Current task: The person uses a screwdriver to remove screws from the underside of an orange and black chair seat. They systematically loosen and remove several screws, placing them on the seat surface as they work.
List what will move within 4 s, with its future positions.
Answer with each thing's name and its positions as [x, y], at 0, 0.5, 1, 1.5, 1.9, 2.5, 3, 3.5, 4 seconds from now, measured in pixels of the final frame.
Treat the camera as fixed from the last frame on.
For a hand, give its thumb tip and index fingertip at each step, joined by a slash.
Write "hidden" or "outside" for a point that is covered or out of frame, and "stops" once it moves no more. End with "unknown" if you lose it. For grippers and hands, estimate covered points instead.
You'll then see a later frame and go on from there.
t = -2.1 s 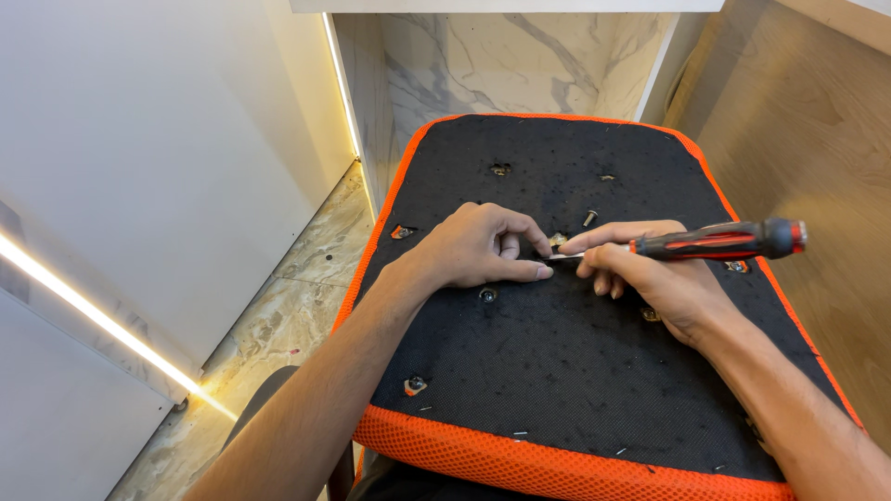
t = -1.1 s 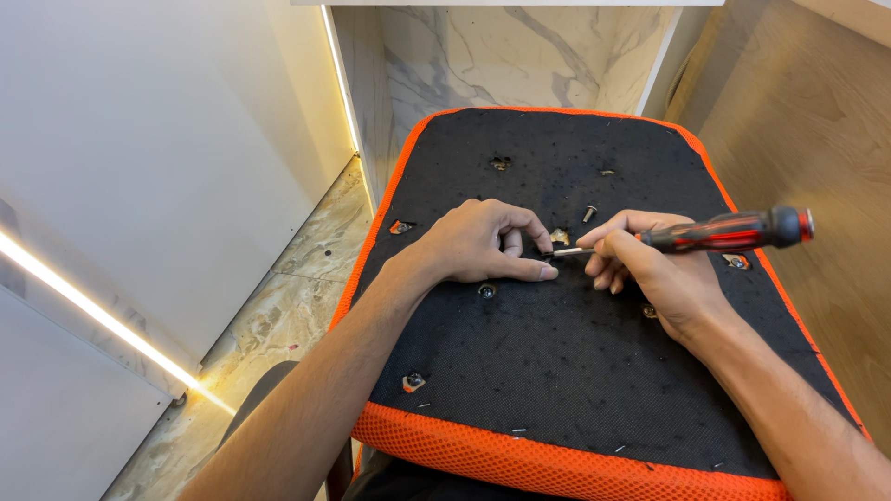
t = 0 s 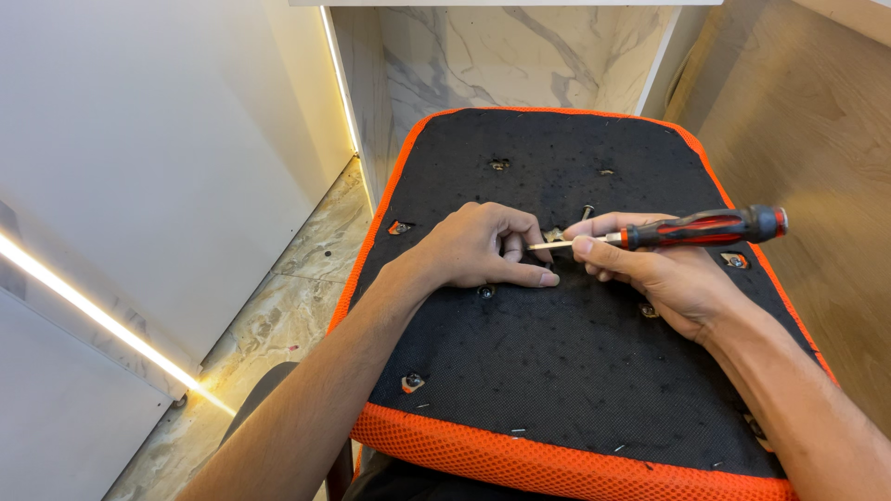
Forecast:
red and black screwdriver: [660, 234] [649, 188] [654, 185] [658, 184] [653, 188] [643, 179] [646, 196] [664, 199] [661, 204]
right hand: [590, 242]/[575, 235] [604, 206]/[587, 225] [602, 207]/[587, 220] [605, 206]/[592, 217] [597, 209]/[586, 221] [594, 215]/[585, 216] [582, 232]/[578, 228] [594, 223]/[591, 223] [590, 229]/[589, 228]

